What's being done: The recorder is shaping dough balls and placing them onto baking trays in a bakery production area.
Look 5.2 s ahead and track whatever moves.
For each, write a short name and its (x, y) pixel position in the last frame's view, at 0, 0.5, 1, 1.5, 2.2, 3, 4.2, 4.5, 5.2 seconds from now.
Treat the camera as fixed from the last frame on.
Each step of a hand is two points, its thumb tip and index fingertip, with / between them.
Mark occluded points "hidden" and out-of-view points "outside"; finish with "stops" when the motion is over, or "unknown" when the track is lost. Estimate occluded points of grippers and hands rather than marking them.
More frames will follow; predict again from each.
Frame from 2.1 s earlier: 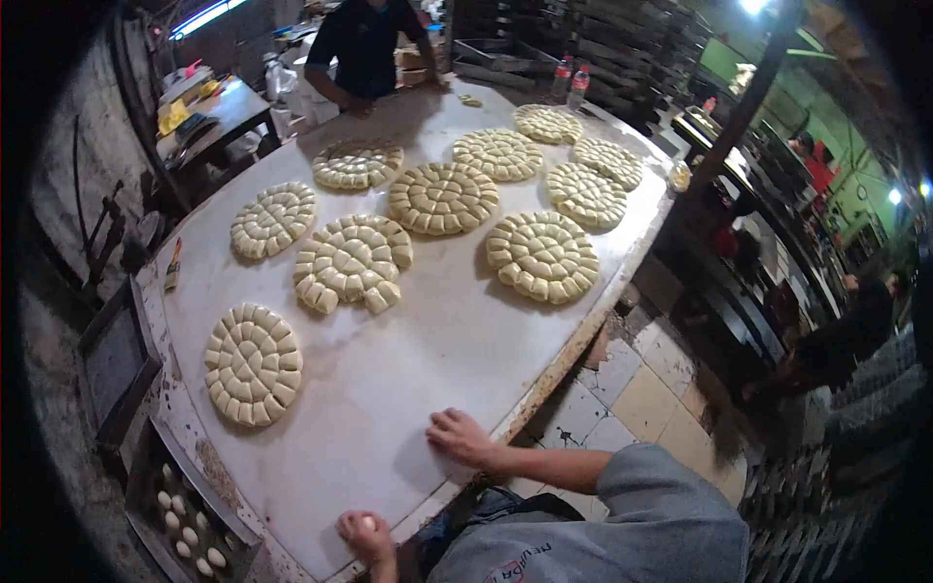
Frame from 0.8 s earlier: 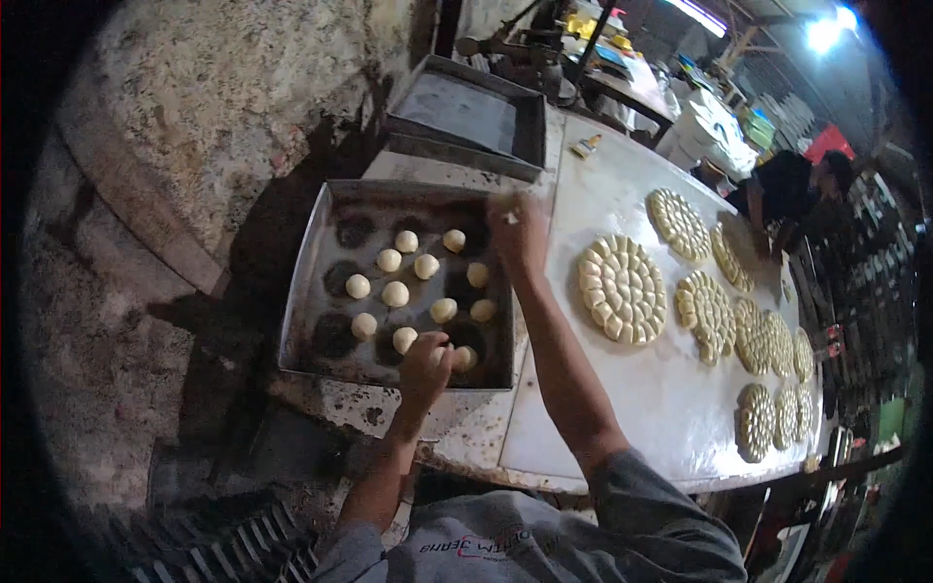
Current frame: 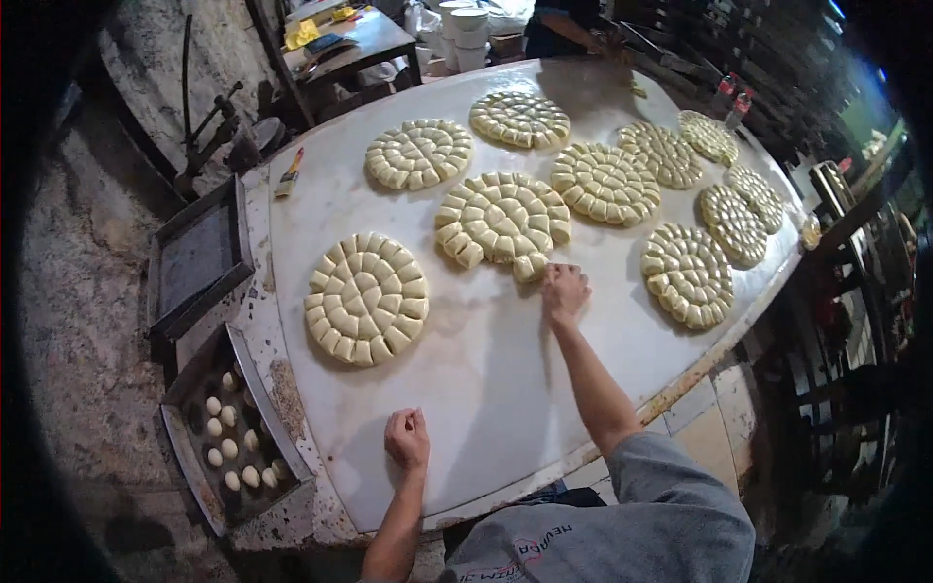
dough ball: (531, 268) (428, 420) (446, 453) (472, 430) (449, 450) (237, 454) stops
dough ball: (554, 274) (440, 421) (605, 376) (578, 363) (602, 350) (234, 422) stops
dough ball: hidden hidden hidden hidden hidden hidden (528, 331) (501, 395) (452, 381)
dough ball: hidden hidden hidden hidden hidden hidden (541, 313) (519, 387) (575, 303)
left hand: (418, 415)/(414, 414) (419, 420)/(419, 411) (455, 450)/(437, 436) (478, 419)/(472, 422) (437, 452)/(432, 438) (290, 478)/(293, 467) (515, 373)/(500, 353) (508, 396)/(498, 380) (470, 373)/(462, 374)
right hand: (548, 271)/(555, 272) (432, 420)/(431, 409) (600, 381)/(610, 369) (570, 364)/(571, 355) (590, 356)/(590, 345) (255, 414)/(243, 391) (538, 330)/(537, 323) (521, 389)/(526, 371) (562, 311)/(569, 303)

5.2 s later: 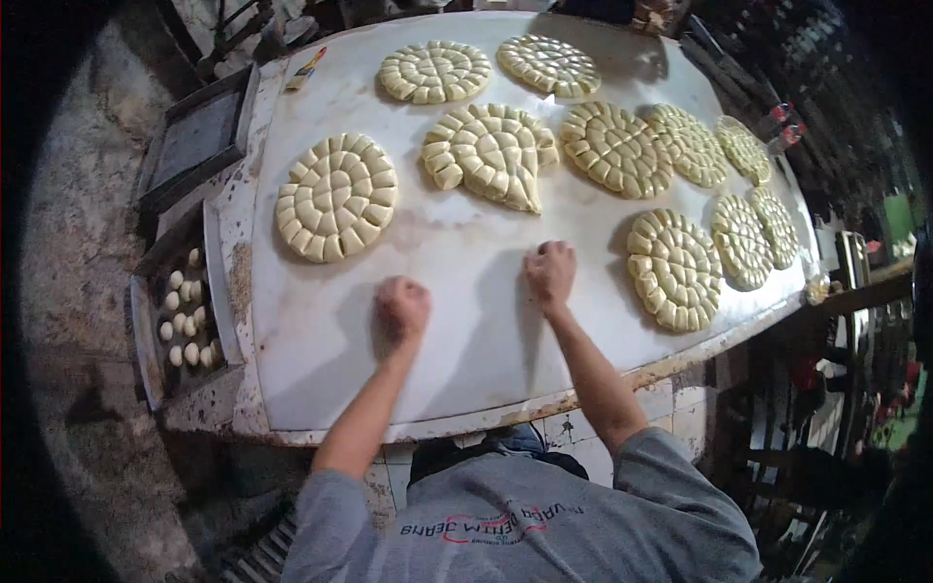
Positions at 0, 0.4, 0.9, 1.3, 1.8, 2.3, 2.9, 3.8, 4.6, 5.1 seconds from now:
dough ball: (397, 300) (328, 344) (356, 381) (188, 384) (179, 385) stops
dough ball: (544, 258) (590, 292) (555, 310) (267, 315) (188, 375) stops
dough ball: hidden hidden hidden hidden hidden (455, 179) (461, 278) (410, 296) (361, 369) (171, 380)
dough ball: hidden hidden hidden hidden hidden hidden (472, 290) (528, 270) (559, 299) (230, 305)
left hand: (416, 297)/(408, 296) (344, 333)/(337, 335) (352, 382)/(357, 368) (197, 387)/(193, 373) (197, 444)/(213, 433) (449, 232)/(439, 236) (456, 276)/(447, 265) (431, 287)/(425, 290) (377, 364)/(373, 353) (184, 381)/(177, 373)
right hand: (529, 262)/(540, 257) (578, 287)/(581, 279) (538, 314)/(541, 301) (241, 333)/(247, 298) (272, 335)/(275, 319) (561, 315)/(566, 318) (488, 287)/(498, 275) (514, 271)/(524, 265) (544, 295)/(550, 286) (227, 318)/(232, 286)

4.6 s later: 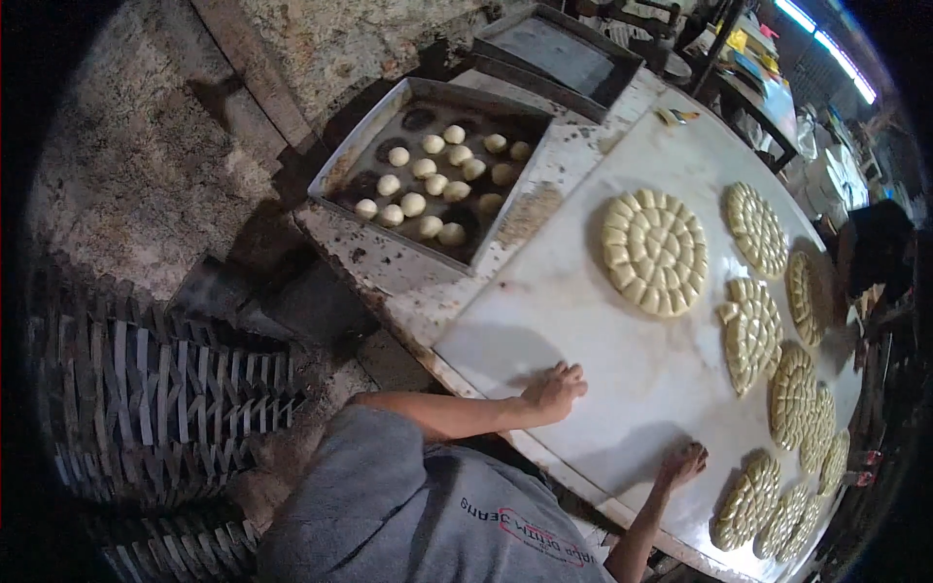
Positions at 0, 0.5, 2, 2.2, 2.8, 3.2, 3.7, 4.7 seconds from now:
dough ball: (563, 385) (360, 192) hidden hidden hidden hidden hidden (357, 191)
dough ball: (687, 459) (558, 244) hidden hidden hidden hidden hidden (371, 174)
dough ball: hidden hidden (711, 292) (689, 350) (559, 404) (643, 400) (576, 320) (352, 186)
dough ball: hidden hidden (734, 305) (721, 347) (657, 491) (687, 434) (712, 435) (363, 103)
left hand: (570, 391)/(576, 381) (369, 205)/(367, 190) (721, 303)/(707, 288) (691, 348)/(671, 345) (554, 403)/(567, 386) (648, 401)/(643, 398) (587, 318)/(584, 318) (354, 191)/(356, 173)
right hand: (683, 448)/(690, 446) (552, 253)/(567, 229) (706, 440)/(711, 443) (682, 418)/(692, 417) (660, 479)/(672, 479) (672, 422)/(678, 422) (704, 426)/(705, 426) (417, 133)/(457, 104)

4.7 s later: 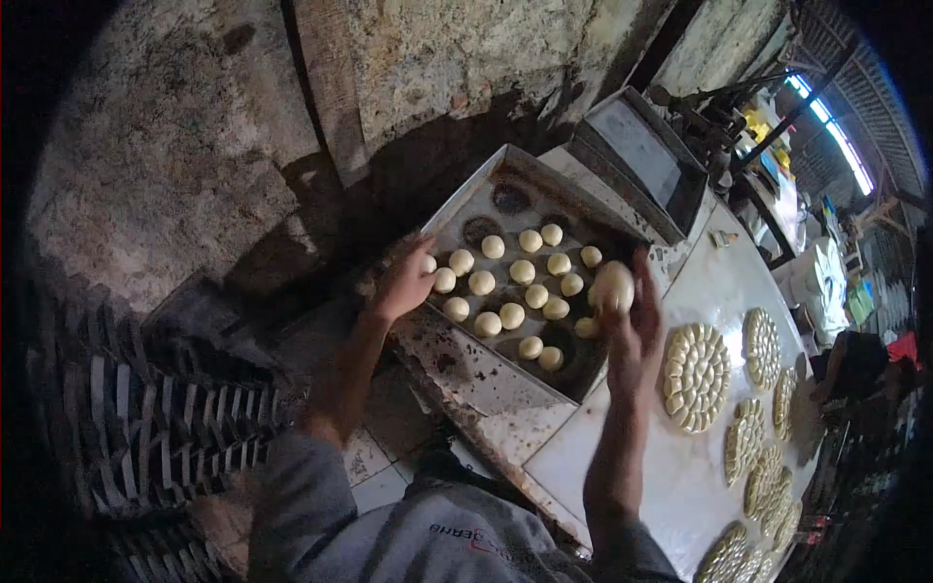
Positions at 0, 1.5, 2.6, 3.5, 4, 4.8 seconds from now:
dough ball: (614, 287) hidden hidden (458, 236) stops
dough ball: hidden (729, 468) (632, 443) (584, 488) (459, 220) (504, 223)
dough ball: hidden (731, 485) (698, 517) (676, 534) (676, 429) hidden
left hand: (435, 276)/(435, 250) (663, 464)/(659, 462) (653, 457)/(652, 456) (594, 496)/(597, 488) (488, 225)/(469, 204) (570, 516)/(585, 496)
right hand: (610, 301)/(636, 263) (731, 479)/(735, 480) (691, 509)/(700, 510) (673, 527)/(679, 524) (692, 442)/(690, 421) (680, 470)/(684, 472)

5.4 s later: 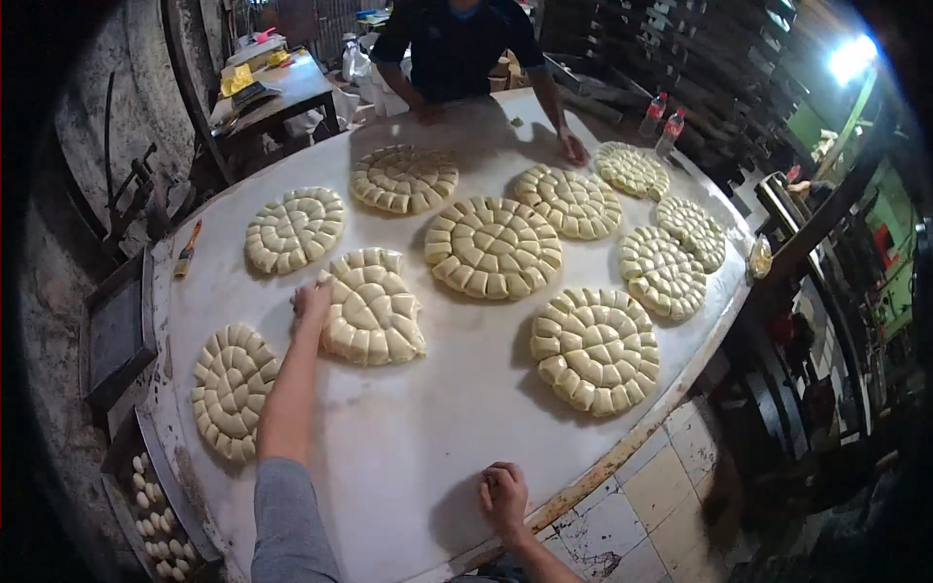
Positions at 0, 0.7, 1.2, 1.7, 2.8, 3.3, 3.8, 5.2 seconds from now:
dough ball: (319, 296) (385, 519) (345, 562) (370, 536) (134, 502) (134, 511) hidden hidden
dough ball: hidden (402, 493) (496, 461) (474, 461) (375, 467) (143, 397) (148, 423) (148, 423)
dough ball: hidden hidden hidden hidden hidden hidden (360, 388) (310, 562)
left hand: (331, 283)/(315, 289) (400, 536)/(395, 524) (368, 572)/(348, 557) (384, 531)/(379, 531) (143, 501)/(131, 494) outside/(194, 571) (361, 502)/(353, 485) (319, 542)/(310, 537)
right hand: (484, 483)/(488, 475) (381, 523)/(380, 509) (469, 491)/(477, 468) (451, 480)/(450, 475) (343, 488)/(345, 459) (134, 434)/(113, 404) (497, 444)/(500, 440) (424, 496)/(433, 488)

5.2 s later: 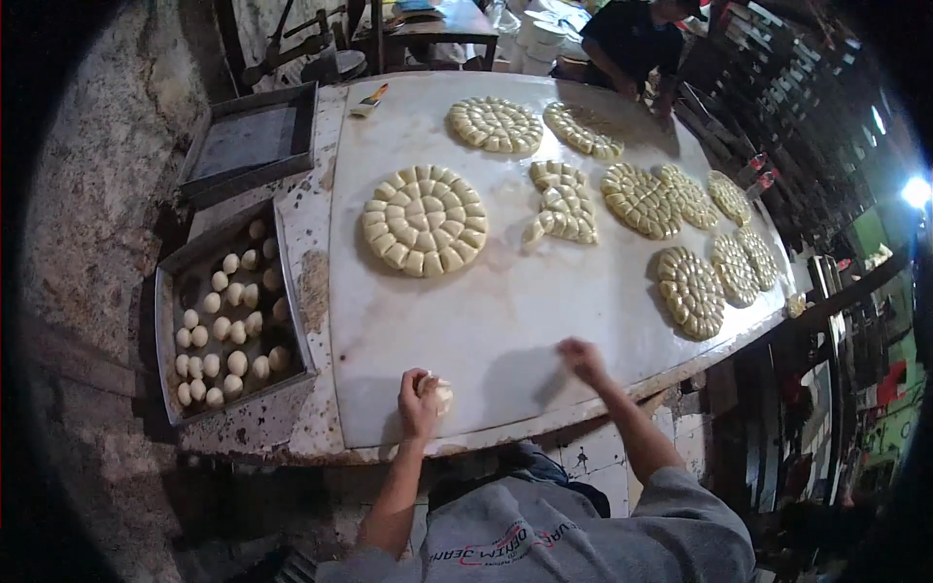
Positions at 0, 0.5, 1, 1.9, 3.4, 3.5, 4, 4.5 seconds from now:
dough ball: (436, 394) (495, 319) (400, 343) (177, 310) hidden hidden hidden hidden
dough ball: (570, 354) (575, 302) (624, 301) (313, 262) hidden hidden hidden hidden
dough ball: hidden hidden hidden hidden (521, 307) (500, 315) (490, 402) (473, 363)
dough ball: hidden hidden hidden hidden (544, 274) (529, 279) (563, 316) (634, 325)
left hand: (441, 380)/(425, 377) (501, 319)/(494, 321) (403, 332)/(401, 334) (201, 301)/(187, 296) (528, 317)/(520, 319) (505, 332)/(496, 325) (489, 406)/(486, 389) (476, 362)/(467, 353)
right hand: (556, 354)/(559, 352) (564, 301)/(570, 293) (614, 297)/(618, 294) (307, 278)/(329, 234) (522, 313)/(526, 311) (496, 319)/(500, 316) (562, 311)/(551, 312) (646, 316)/(633, 313)

